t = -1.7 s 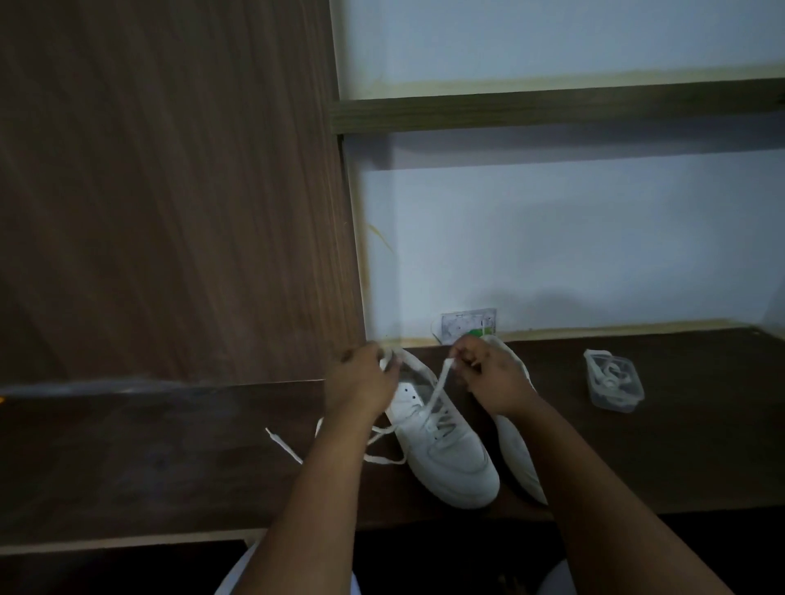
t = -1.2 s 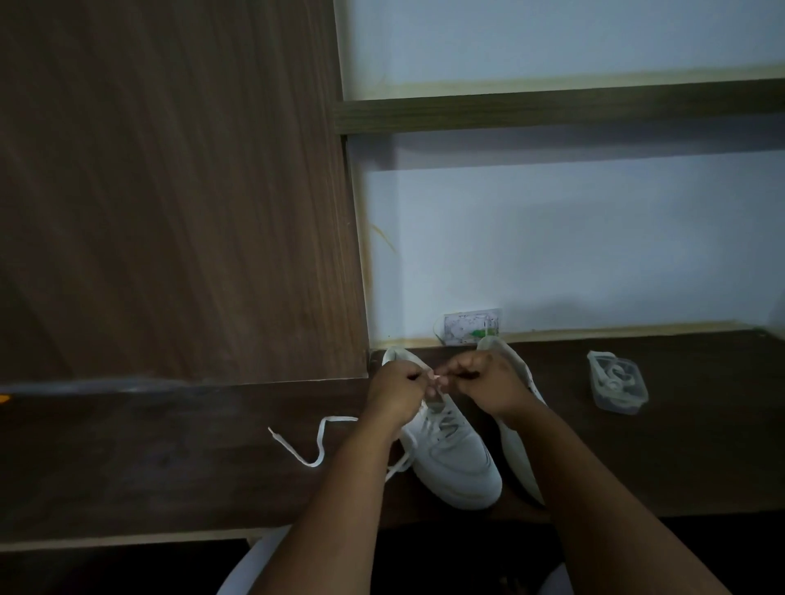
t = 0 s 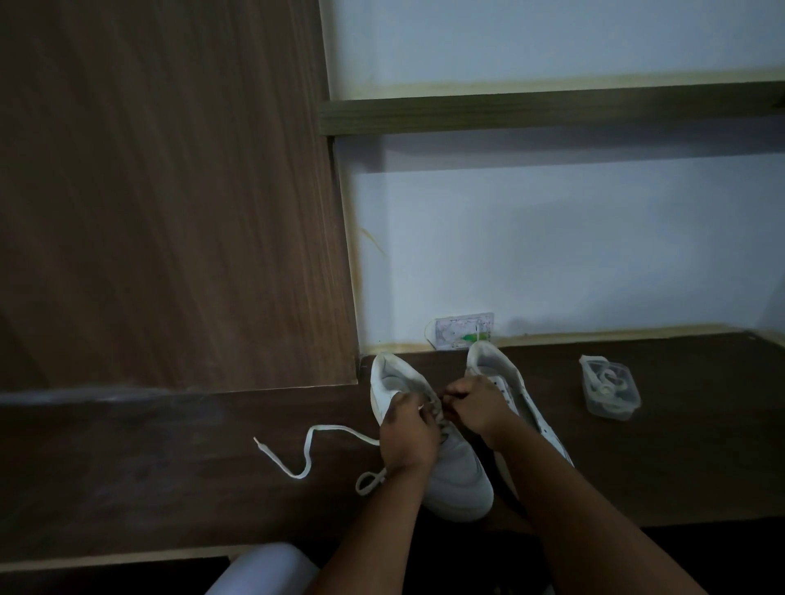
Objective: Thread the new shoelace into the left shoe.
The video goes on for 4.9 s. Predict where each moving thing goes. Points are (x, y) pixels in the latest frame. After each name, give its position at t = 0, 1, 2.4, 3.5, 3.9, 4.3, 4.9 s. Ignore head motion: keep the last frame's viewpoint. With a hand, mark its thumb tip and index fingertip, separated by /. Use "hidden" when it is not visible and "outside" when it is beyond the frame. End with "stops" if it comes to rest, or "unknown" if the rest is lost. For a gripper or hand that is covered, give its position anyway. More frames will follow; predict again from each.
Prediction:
white shoelace: (368, 442) (425, 423) (423, 432) (426, 434) (415, 434) (431, 428) (424, 431)
left hand: (421, 403)/(425, 410) (377, 389)/(381, 389) (401, 373)/(405, 378) (393, 402)/(398, 409) (395, 387)/(399, 408) (389, 390)/(407, 376) (397, 399)/(389, 413)
right hand: (447, 402)/(437, 406) (454, 389)/(461, 403) (407, 376)/(417, 350) (419, 400)/(412, 406) (417, 402)/(415, 410) (434, 390)/(424, 397) (416, 402)/(410, 398)

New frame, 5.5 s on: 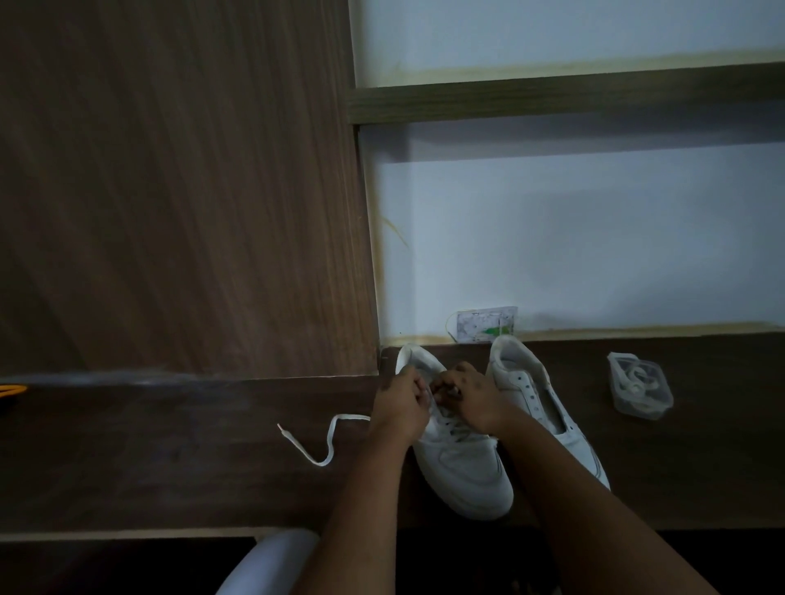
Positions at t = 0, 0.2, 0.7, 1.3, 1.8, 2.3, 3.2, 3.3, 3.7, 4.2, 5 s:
white shoelace: (450, 424) (449, 425) (454, 413) (451, 417) (448, 410) (452, 409) (447, 413) (443, 414) (440, 413) (442, 423) (438, 392)
left hand: (422, 391)/(425, 390) (423, 388)/(419, 380) (428, 377)/(427, 377) (428, 380)/(431, 381) (431, 383)/(431, 388) (444, 420)/(409, 391) (400, 391)/(400, 399) (395, 386)/(393, 395) (390, 346)/(389, 368) (428, 424)/(439, 429) (382, 298)/(393, 290)
right hand: (438, 394)/(429, 386) (440, 394)/(433, 390) (532, 337)/(531, 328) (444, 385)/(442, 391) (506, 334)/(500, 336) (517, 352)/(513, 361) (459, 389)/(464, 393) (458, 389)/(462, 390) (441, 326)/(434, 328) (422, 346)/(414, 318) (432, 323)/(424, 337)

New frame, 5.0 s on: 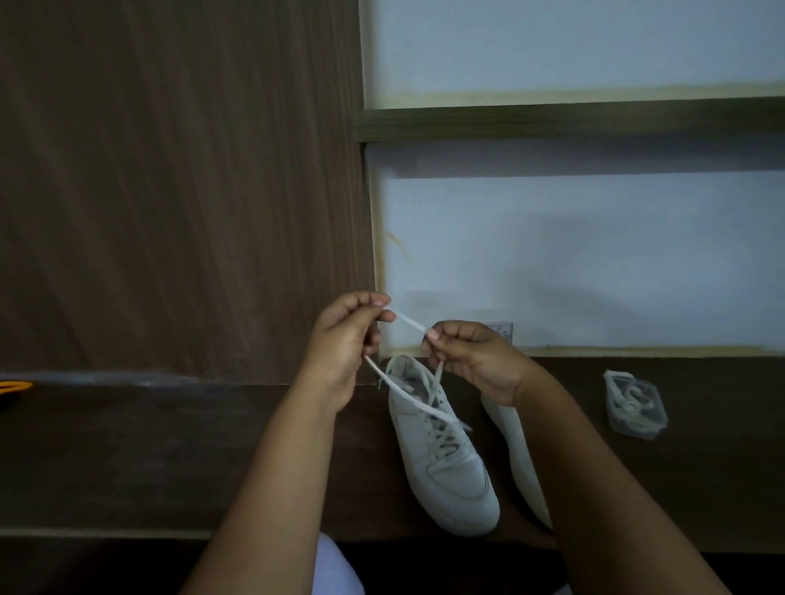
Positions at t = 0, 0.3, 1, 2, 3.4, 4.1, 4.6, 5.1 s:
white shoelace: (432, 402) (436, 404) (441, 412) (447, 431) (439, 430) (429, 406) (433, 405) (433, 425)
left hand: (380, 309)/(392, 302) (382, 285)/(395, 274) (400, 307)/(415, 316) (434, 397)/(428, 386) (427, 387)/(434, 387) (357, 330)/(362, 330) (418, 332)/(421, 340) (416, 331)/(419, 328)
right hand: (428, 334)/(420, 348) (471, 310)/(463, 318) (443, 349)/(442, 331) (461, 398)/(454, 402) (455, 381)/(436, 390) (445, 393)/(440, 396) (468, 332)/(456, 334) (440, 387)/(429, 355)

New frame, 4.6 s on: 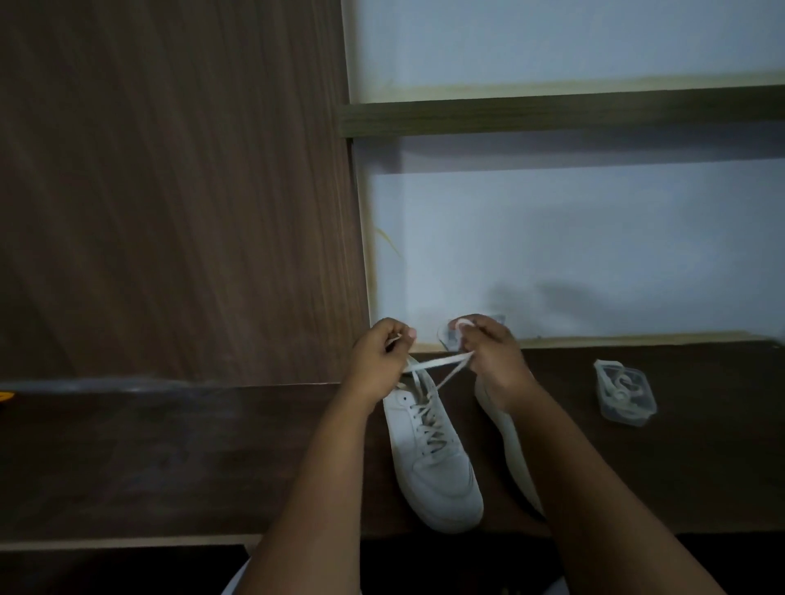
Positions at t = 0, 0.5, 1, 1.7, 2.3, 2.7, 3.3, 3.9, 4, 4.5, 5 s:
white sneaker: (433, 453) (433, 453) (433, 451) (431, 451) (431, 450) (430, 451) (430, 449) (417, 452) stops
white shoelace: (428, 400) (428, 420) (429, 424) (427, 428) (425, 425) (423, 425) (422, 418) (403, 409) (405, 411) (413, 406) (425, 388)
left hand: (411, 328)/(414, 336) (408, 327)/(412, 324) (395, 368)/(397, 374) (410, 405)/(405, 405) (400, 401)/(395, 396) (391, 403)/(392, 402) (407, 397)/(395, 405) (304, 356)/(310, 364) (333, 364)/(336, 377) (396, 392)/(398, 387) (425, 382)/(417, 378)
right hand: (460, 326)/(448, 329) (434, 382)/(423, 350) (452, 351)/(451, 366) (421, 390)/(411, 387) (419, 397)/(412, 404) (416, 388)/(410, 393) (433, 374)/(413, 382) (426, 383)/(409, 384) (428, 378)/(413, 379) (426, 335)/(420, 342) (512, 299)/(494, 304)

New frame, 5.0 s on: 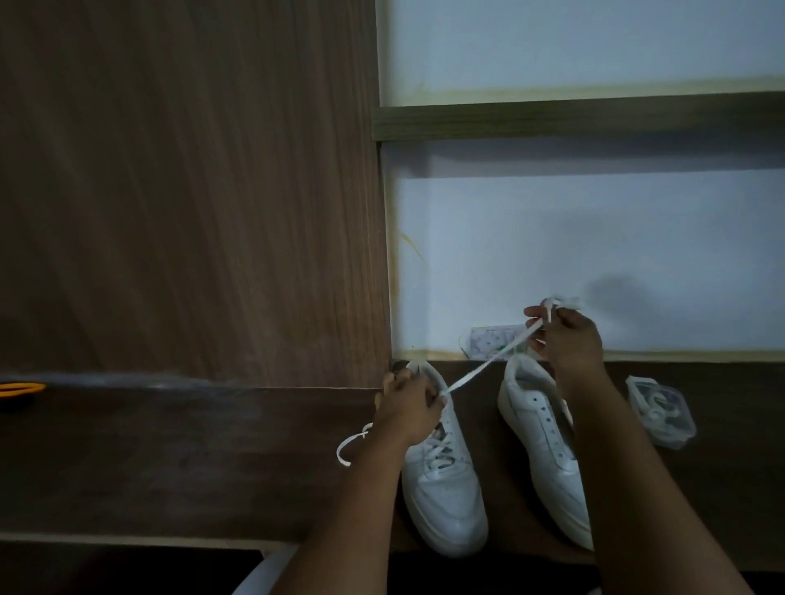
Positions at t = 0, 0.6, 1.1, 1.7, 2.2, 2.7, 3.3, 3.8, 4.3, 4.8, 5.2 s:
white shoelace: (449, 399) (437, 408) (429, 414) (438, 430) (441, 434) (440, 434) (440, 432) (440, 433) (443, 434) (446, 432) (439, 424)
left hand: (449, 393)/(440, 388) (415, 354)/(421, 357) (388, 312)/(398, 308) (432, 371)/(439, 378) (431, 402)/(442, 395) (442, 404)/(440, 398) (441, 400)/(439, 399) (433, 400)/(442, 397) (428, 391)/(433, 388) (436, 397)/(436, 399) (385, 373)/(392, 375)
right hand: (544, 311)/(524, 315) (449, 358)/(453, 374) (434, 369)/(421, 336) (432, 395)/(455, 403) (456, 406)/(447, 400) (450, 404)/(446, 398) (447, 403)/(446, 398) (448, 403)/(445, 398) (447, 401)/(445, 397) (452, 399)/(450, 401) (560, 367)/(558, 363)

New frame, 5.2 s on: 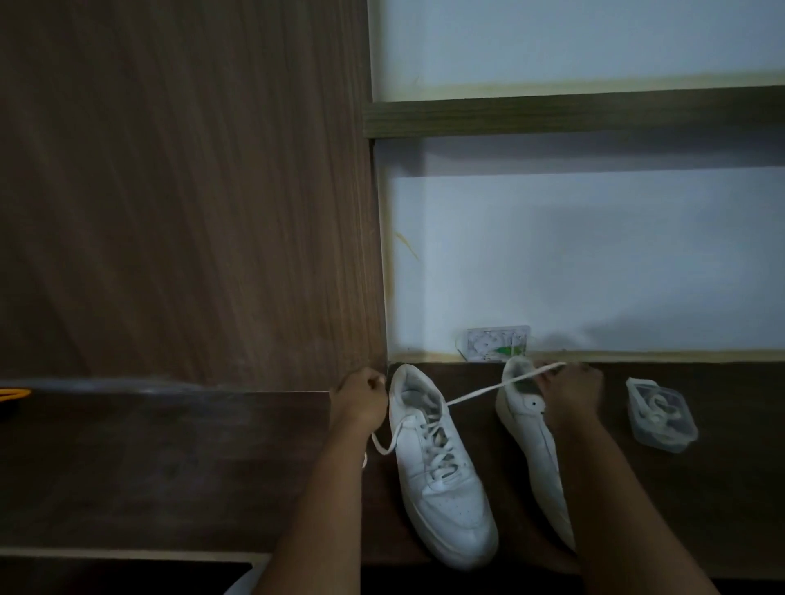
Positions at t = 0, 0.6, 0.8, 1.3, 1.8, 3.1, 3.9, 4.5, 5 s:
white sneaker: (442, 470) (444, 471) (443, 470) (440, 468) (437, 487) (437, 468) stops
white shoelace: (435, 429) (438, 428) (438, 431) (437, 432) (424, 464) (440, 435) (441, 427) (438, 419) (440, 430)
left hand: (379, 377)/(387, 379) (416, 415)/(406, 417) (410, 416)/(403, 419) (406, 403)/(407, 412) (446, 448)/(448, 465) (443, 376)/(448, 367) (424, 375)/(427, 389) (427, 376)/(435, 392) (442, 388)/(445, 396)
right hand: (559, 370)/(557, 365) (524, 372)/(521, 382) (555, 384)/(555, 394) (464, 396)/(471, 407) (438, 403)/(423, 409) (456, 361)/(454, 360) (544, 330)/(539, 328) (558, 325)/(546, 327) (441, 398)/(449, 408)

